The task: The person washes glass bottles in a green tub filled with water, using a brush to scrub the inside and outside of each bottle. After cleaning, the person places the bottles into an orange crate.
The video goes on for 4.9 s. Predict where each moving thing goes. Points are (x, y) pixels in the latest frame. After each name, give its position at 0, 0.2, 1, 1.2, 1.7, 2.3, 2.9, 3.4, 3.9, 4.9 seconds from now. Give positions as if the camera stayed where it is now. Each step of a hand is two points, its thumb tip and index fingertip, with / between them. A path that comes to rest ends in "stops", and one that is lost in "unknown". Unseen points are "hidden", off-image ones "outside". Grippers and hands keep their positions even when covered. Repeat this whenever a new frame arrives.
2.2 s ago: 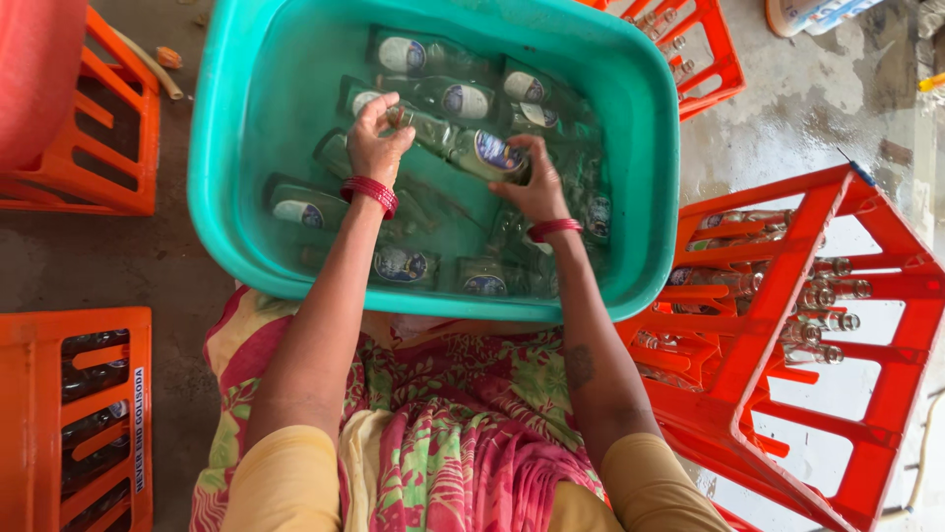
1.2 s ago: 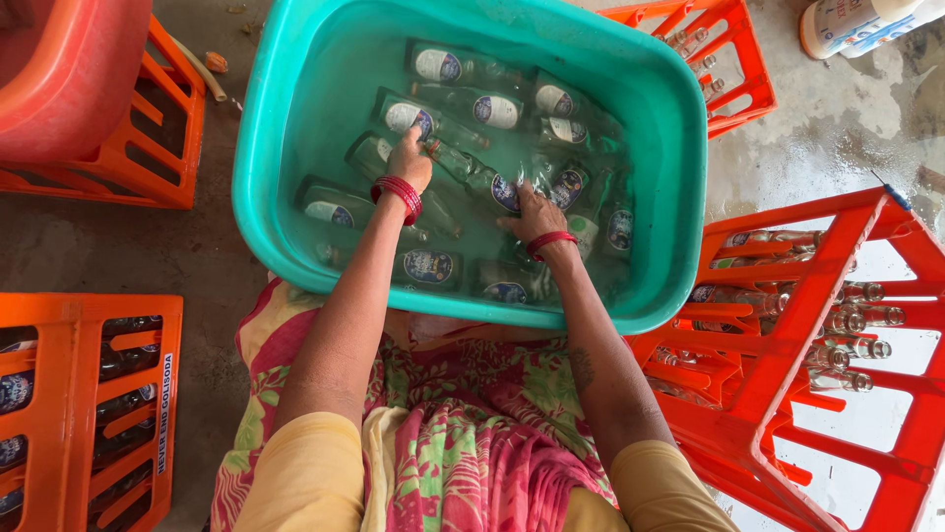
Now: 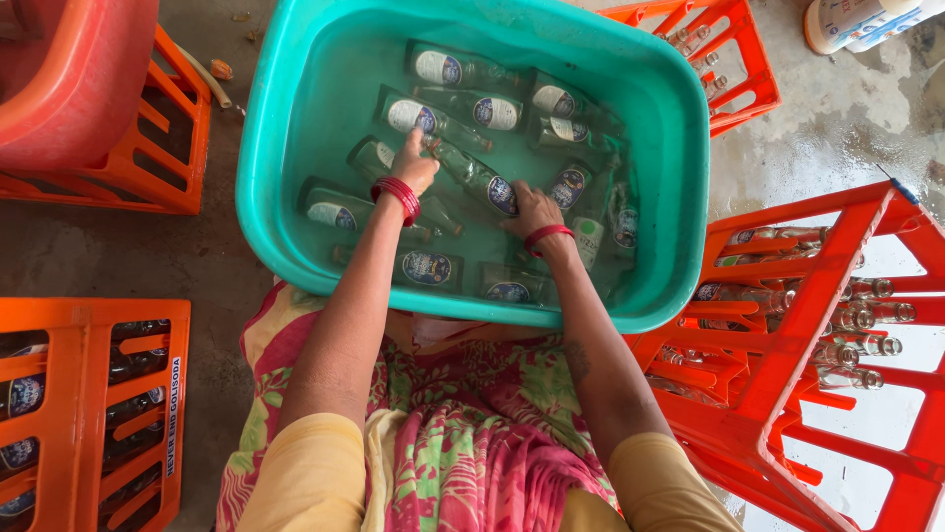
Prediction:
clear glass bottle with blue and white label: (475, 176) (453, 167) (474, 123) (523, 118) (562, 117) (583, 126) (587, 129) (585, 129) (549, 127) (550, 133)
left hand: (441, 154)/(427, 109) (420, 132)/(410, 100) (423, 88)/(407, 65) (456, 104)/(444, 79) (474, 110)/(477, 83) (489, 126)/(493, 106) (493, 128)/(499, 108) (492, 130)/(495, 116) (464, 94)/(462, 99) (461, 100)/(477, 119)
right hand: (500, 224)/(512, 181) (488, 223)/(500, 175) (544, 157)/(546, 124) (600, 139)/(590, 113) (639, 150)/(641, 117) (668, 154)/(673, 119) (670, 153)/(681, 115) (674, 155)/(680, 116) (616, 157)/(649, 120) (636, 145)/(633, 117)

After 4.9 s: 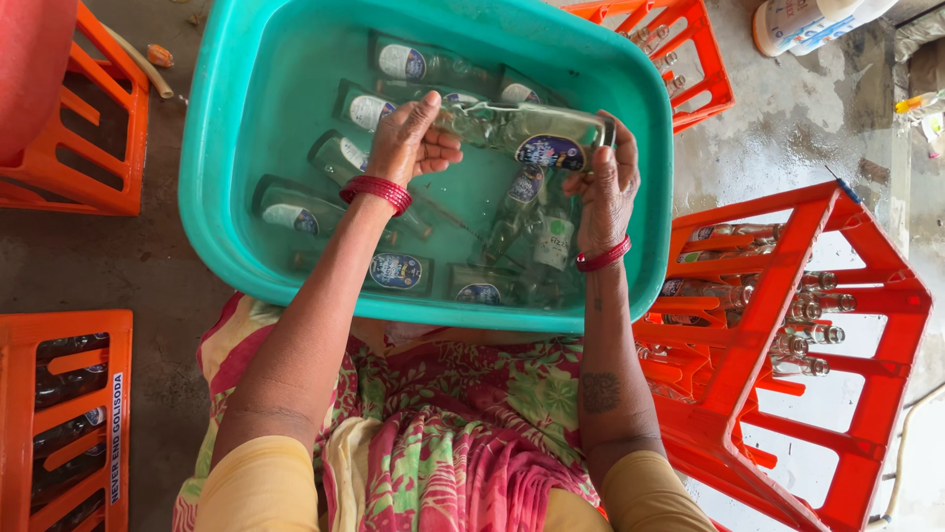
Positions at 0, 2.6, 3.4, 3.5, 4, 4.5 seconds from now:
clear glass bottle with blue and white label: (520, 132) hidden outside outside outside outside
orange plastic bottle crate: hidden (594, 503) outside stops
right hand: (607, 145)/(602, 117) (510, 442)/(569, 456) outside outside outside outside

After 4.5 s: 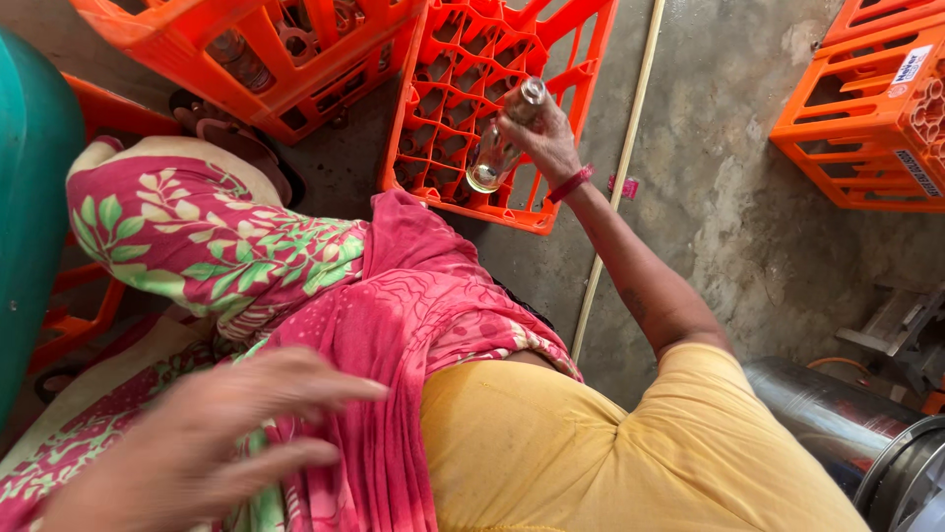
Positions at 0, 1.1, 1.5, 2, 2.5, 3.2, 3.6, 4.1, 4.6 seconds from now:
clear glass bottle with blue and white label: (505, 137) outside outside outside outside outside outside outside outside
left hand: (311, 460)/(352, 397) outside outside outside outside outside outside outside outside
right hand: (502, 123)/(510, 97) outside outside outside outside outside outside outside outside

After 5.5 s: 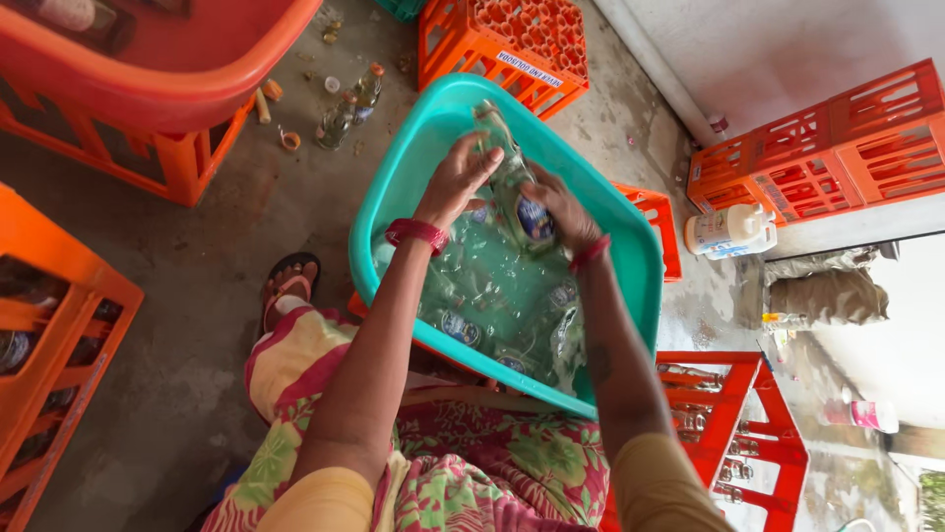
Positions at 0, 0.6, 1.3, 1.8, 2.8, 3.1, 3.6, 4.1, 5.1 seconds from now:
clear glass bottle with blue and white label: (517, 180) (471, 139) (471, 119) (485, 113) (527, 236) (504, 257) (502, 260) (511, 253) (496, 251)
left hand: (494, 153)/(480, 137) (428, 117)/(413, 110) (431, 109)/(418, 115) (458, 107)/(444, 87) (534, 226)/(514, 201) (491, 209)/(481, 172) (498, 259)/(483, 243) (520, 215)/(521, 225) (506, 246)/(494, 242)
right hand: (529, 189)/(512, 163) (514, 143)/(504, 119) (539, 82)/(515, 94) (551, 94)/(527, 91) (517, 270)/(536, 224) (504, 285)/(507, 248) (492, 283)/(505, 244) (551, 274)/(539, 253) (503, 288)/(518, 259)

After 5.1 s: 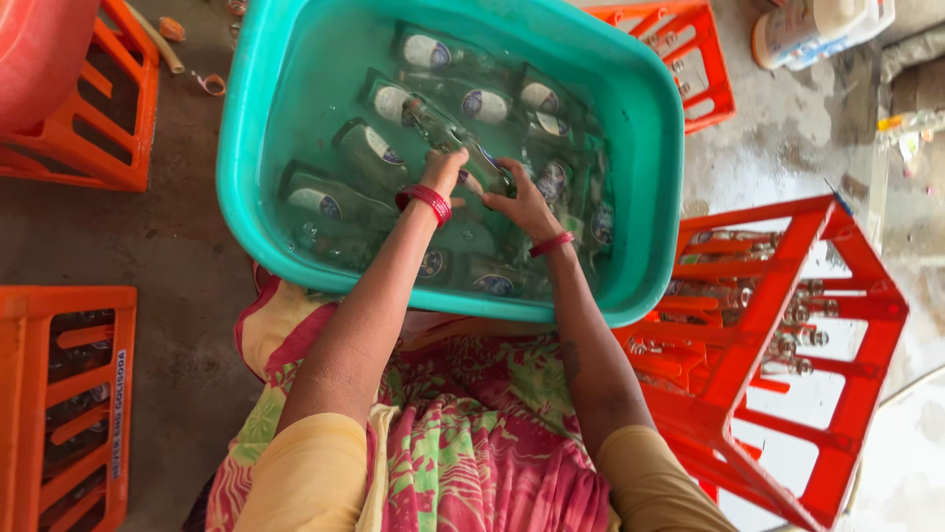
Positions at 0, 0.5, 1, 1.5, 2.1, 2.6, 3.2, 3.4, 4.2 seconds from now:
clear glass bottle with blue and white label: (461, 151) (467, 159) (465, 179) (436, 145) (443, 125) (454, 153) (461, 151) (460, 146) (454, 151)
pink-bristled bottle brush: hidden hidden hidden hidden (577, 176) (649, 140) (598, 150) (599, 154) (539, 143)
left hand: (470, 141)/(461, 140) (480, 177)/(479, 169) (466, 157)/(438, 145) (453, 123)/(420, 112) (443, 134)/(447, 98) (454, 159)/(479, 141) (458, 161)/(481, 135) (462, 161)/(481, 132) (435, 157)/(452, 113)
right hand: (477, 194)/(490, 153) (486, 213)/(500, 162) (483, 217)/(493, 166) (487, 213)/(478, 173) (598, 186)/(588, 178) (617, 148)/(618, 144) (564, 153)/(606, 111) (601, 150)/(655, 120) (558, 146)/(565, 139)

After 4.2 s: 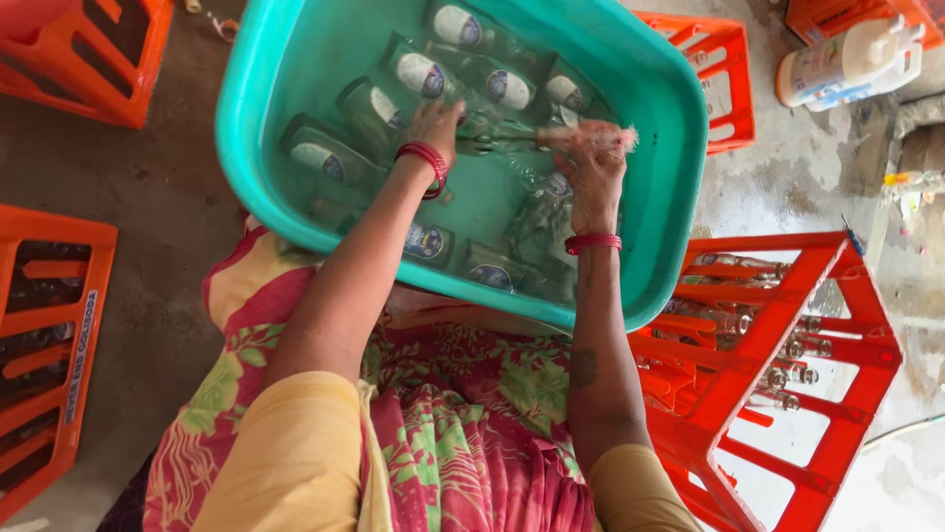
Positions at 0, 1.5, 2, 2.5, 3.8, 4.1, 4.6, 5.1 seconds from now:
clear glass bottle with blue and white label: (470, 134) (498, 121) (502, 101) (498, 99) (447, 79) (410, 61) (401, 48) (384, 57)
pink-bristled bottle brush: (558, 137) (579, 149) (583, 148) (584, 137) (543, 128) (519, 113) (531, 98) (515, 111)
left hand: (449, 137)/(473, 95) (475, 50)/(480, 69) (446, 22)/(454, 30) (443, 48)/(454, 38) outside/(374, 36) outside/(339, 15) outside/(337, 5) outside/(335, 10)
right hand: (577, 142)/(586, 136) (637, 149)/(627, 157) (618, 152)/(602, 161) (624, 146)/(616, 156) (586, 133)/(574, 147) (557, 120)/(548, 132) (569, 110)/(561, 124) (555, 111)/(548, 126)

